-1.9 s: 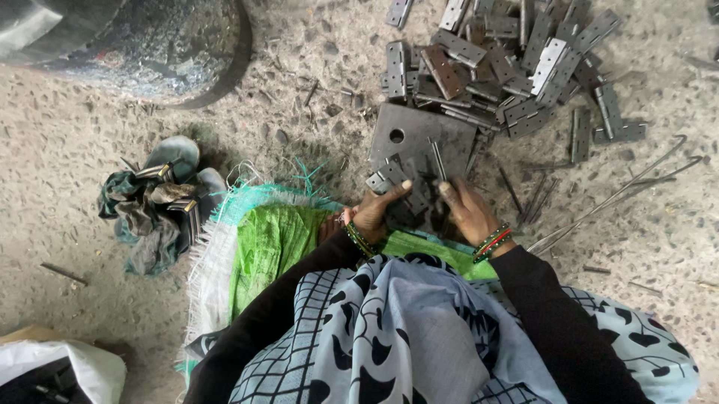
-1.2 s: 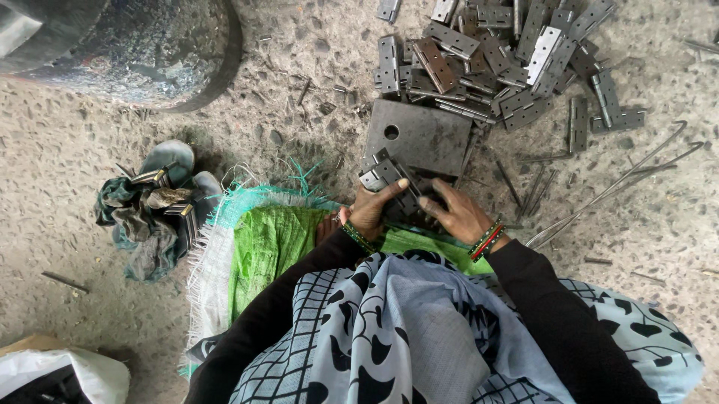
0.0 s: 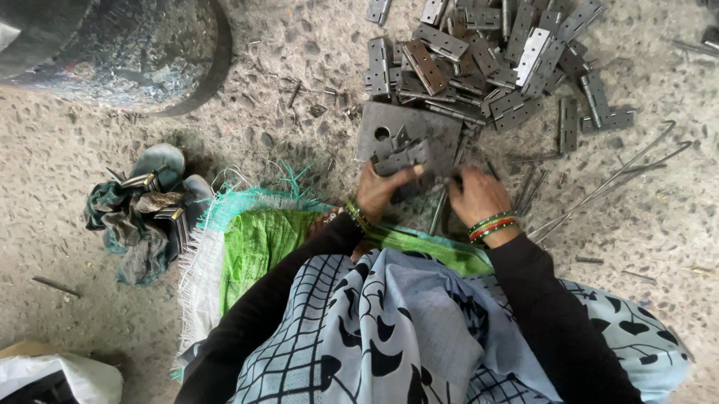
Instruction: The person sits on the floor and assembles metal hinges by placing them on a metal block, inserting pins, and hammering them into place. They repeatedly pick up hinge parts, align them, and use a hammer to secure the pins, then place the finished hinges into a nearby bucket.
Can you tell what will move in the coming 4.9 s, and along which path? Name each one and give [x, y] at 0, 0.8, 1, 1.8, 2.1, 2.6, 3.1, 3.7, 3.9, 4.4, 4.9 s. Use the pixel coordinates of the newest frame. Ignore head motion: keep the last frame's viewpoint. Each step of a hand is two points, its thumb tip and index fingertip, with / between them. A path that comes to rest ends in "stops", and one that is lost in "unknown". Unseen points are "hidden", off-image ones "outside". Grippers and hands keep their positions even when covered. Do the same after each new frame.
metal hammer: [461, 155] [576, 90] [535, 127] [472, 102] [444, 135] [433, 142] [412, 160] [422, 150] [452, 119] [446, 121] [491, 127]
stack of steel hinges: [401, 157] [420, 139] [417, 136] [418, 151] [420, 146] [417, 145] [417, 147] [417, 142] [419, 149] [417, 151] [406, 136]
left hand: [418, 174]/[414, 154] [432, 160]/[432, 124] [430, 158]/[430, 122] [428, 162]/[427, 129] [427, 160]/[429, 126] [427, 163]/[428, 127] [425, 164]/[427, 137] [424, 165]/[429, 131] [423, 160]/[428, 129] [421, 161]/[426, 133] [415, 151]/[411, 127]
right hand: [444, 182]/[457, 181] [562, 179]/[529, 174] [492, 187]/[486, 168] [493, 180]/[484, 183] [457, 176]/[461, 187] [452, 182]/[461, 193] [447, 187]/[452, 197] [440, 182]/[446, 189] [484, 180]/[476, 182] [479, 179]/[471, 176] [496, 160]/[499, 180]

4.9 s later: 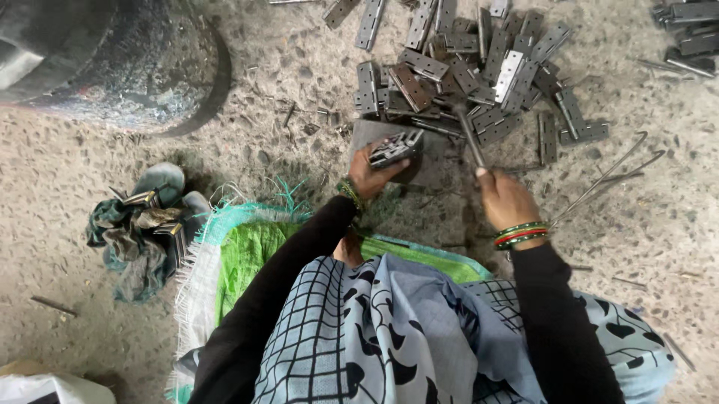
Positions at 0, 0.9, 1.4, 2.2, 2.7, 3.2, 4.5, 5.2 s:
metal hammer: [471, 139] [479, 205] stops
grey steel hinge: [570, 112] [591, 102] [507, 144] [440, 162] [414, 187] [433, 192] hidden hidden
grey steel hinge: [586, 134] [586, 134] [586, 134] [586, 134] [586, 134] [586, 134] [424, 170] hidden
dark steel hinge: [547, 137] [547, 137] [547, 137] [547, 137] [547, 137] [547, 137] [547, 137] [560, 129]
left hand: [405, 163]/[401, 140] [348, 247]/[339, 226] [425, 185]/[433, 175] [393, 191]/[403, 191] [396, 193]/[401, 182] [391, 194]/[391, 199] [391, 188]/[396, 186] [388, 189]/[390, 185]
right hand: [482, 169]/[486, 189] [565, 125]/[594, 111] [515, 148]/[516, 141] [437, 178]/[432, 179] [403, 205]/[416, 205] [418, 183]/[426, 206] [432, 174]/[438, 178] [550, 145]/[570, 134]

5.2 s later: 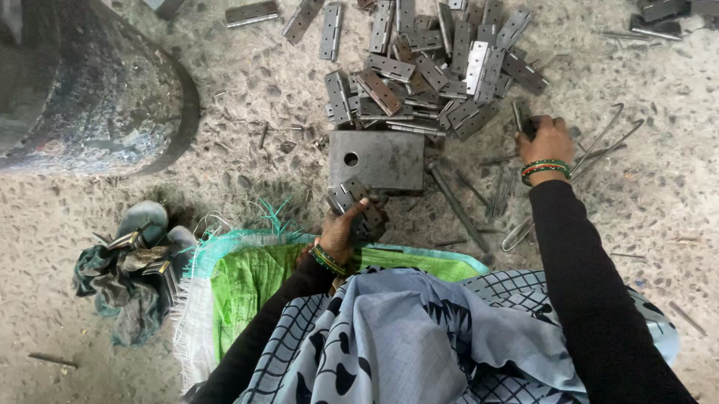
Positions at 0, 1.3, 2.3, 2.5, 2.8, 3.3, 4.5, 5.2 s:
dark steel hinge: [524, 120] [349, 195] hidden hidden hidden hidden hidden hidden
dark steel hinge: [417, 129] [417, 129] [437, 180] [429, 149] [405, 174] [353, 203] hidden hidden
dark steel hinge: hidden hidden [409, 135] [409, 135] [409, 135] [409, 135] [429, 178] [382, 197]
right hand: [518, 136]/[535, 124] [366, 221]/[369, 204] [437, 172]/[442, 180] [439, 180]/[435, 156] [418, 180]/[425, 194] [369, 231]/[372, 204] [429, 185]/[427, 167] [385, 213]/[404, 192]

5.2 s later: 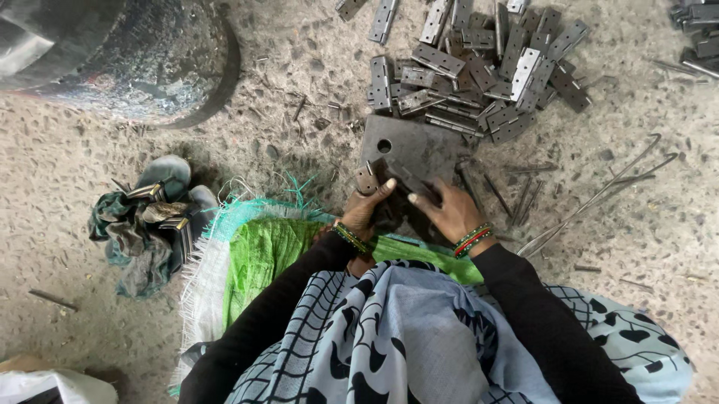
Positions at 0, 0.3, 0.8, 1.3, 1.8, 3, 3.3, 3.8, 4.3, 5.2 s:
dark steel hinge: [411, 183] [401, 195] [396, 176] hidden hidden hidden hidden hidden hidden hidden
steel hinge: [454, 123] [454, 123] [454, 123] [446, 119] [491, 156] [437, 152] [431, 157] [386, 191] hidden hidden
steel hinge: hidden hidden hidden hidden [474, 161] [474, 161] [474, 161] [474, 161] [477, 154] [490, 129]
left hand: [390, 182]/[389, 178] [390, 187]/[390, 176] [382, 180]/[390, 177] [395, 189]/[394, 176] [394, 190]/[396, 182] [395, 187]/[394, 179] [373, 175]/[387, 173] [367, 175]/[387, 170] [386, 181]/[392, 176] [388, 184]/[393, 178]
right hand: [413, 199]/[433, 182] [409, 201]/[415, 192] [413, 197]/[417, 181] [461, 131]/[464, 111] [507, 157]/[512, 152] [448, 167]/[451, 151] [440, 169]/[457, 155] [404, 193]/[408, 186] [478, 168]/[499, 157] [488, 165]/[473, 151]

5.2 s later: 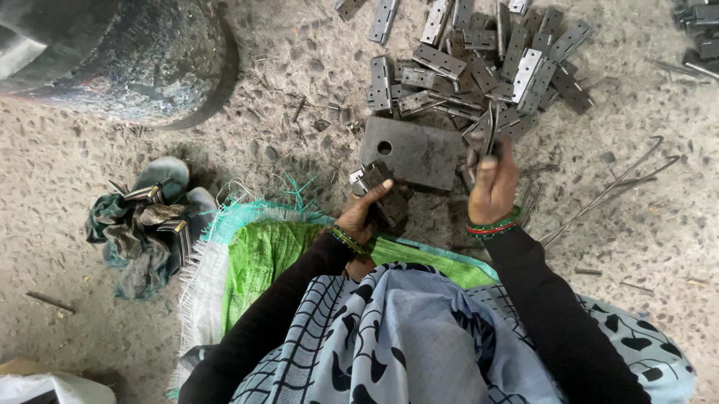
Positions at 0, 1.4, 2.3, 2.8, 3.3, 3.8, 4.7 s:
metal hammer: [466, 212] [466, 212] [466, 212] [466, 212] [474, 188] [553, 117] [441, 175]
stack of steel hinges: [377, 189] [369, 183] [373, 188] [378, 186] [423, 162] [417, 163] [416, 166]
steel hinge: [491, 129] [385, 183] [399, 186] hidden hidden hidden hidden
left hand: [386, 185]/[391, 179] [383, 180]/[383, 173] [383, 189]/[381, 176] [383, 185]/[382, 178] [431, 180]/[435, 144] [426, 183]/[429, 148] [429, 187]/[430, 158]
right hand: [488, 165]/[473, 151] [400, 198]/[406, 184] [418, 184]/[421, 180] [396, 225]/[393, 191] [478, 209]/[493, 192] [530, 182]/[564, 138] [447, 196]/[439, 169]

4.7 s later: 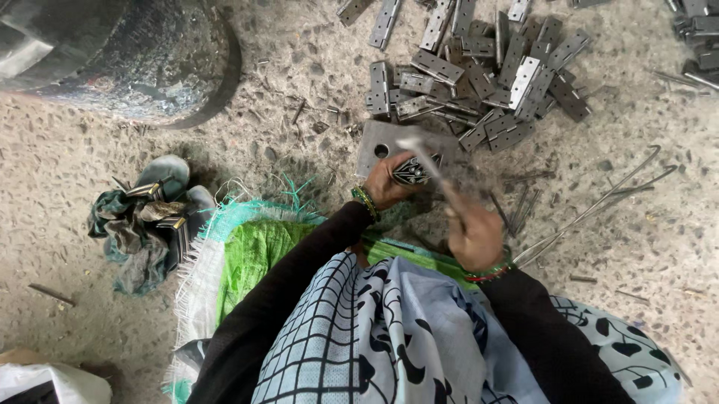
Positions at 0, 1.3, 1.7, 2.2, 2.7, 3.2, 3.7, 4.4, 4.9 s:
metal hammer: [436, 177] [427, 161] [418, 161] [444, 140] [490, 160] [500, 187] [510, 203] stops
stack of steel hinges: [415, 169] [412, 165] [413, 164] [414, 162] [385, 150] hidden hidden hidden hidden
dark steel hinge: hidden hidden hidden hidden hidden hidden hidden [498, 131] [397, 193]
left hand: [427, 190]/[428, 161] [421, 184]/[423, 159] [422, 181]/[426, 151] [421, 183]/[425, 148] [396, 156]/[388, 142] [346, 244]/[339, 219] [240, 56]/[224, 11] [403, 197]/[408, 194] [400, 192]/[405, 191]
right hand: [444, 199]/[437, 172] [444, 195]/[441, 162] [437, 194]/[434, 164] [464, 187]/[461, 173] [516, 180]/[525, 188] [507, 178]/[516, 171] [529, 102]/[560, 106] [490, 147]/[512, 113] [418, 210]/[417, 190]

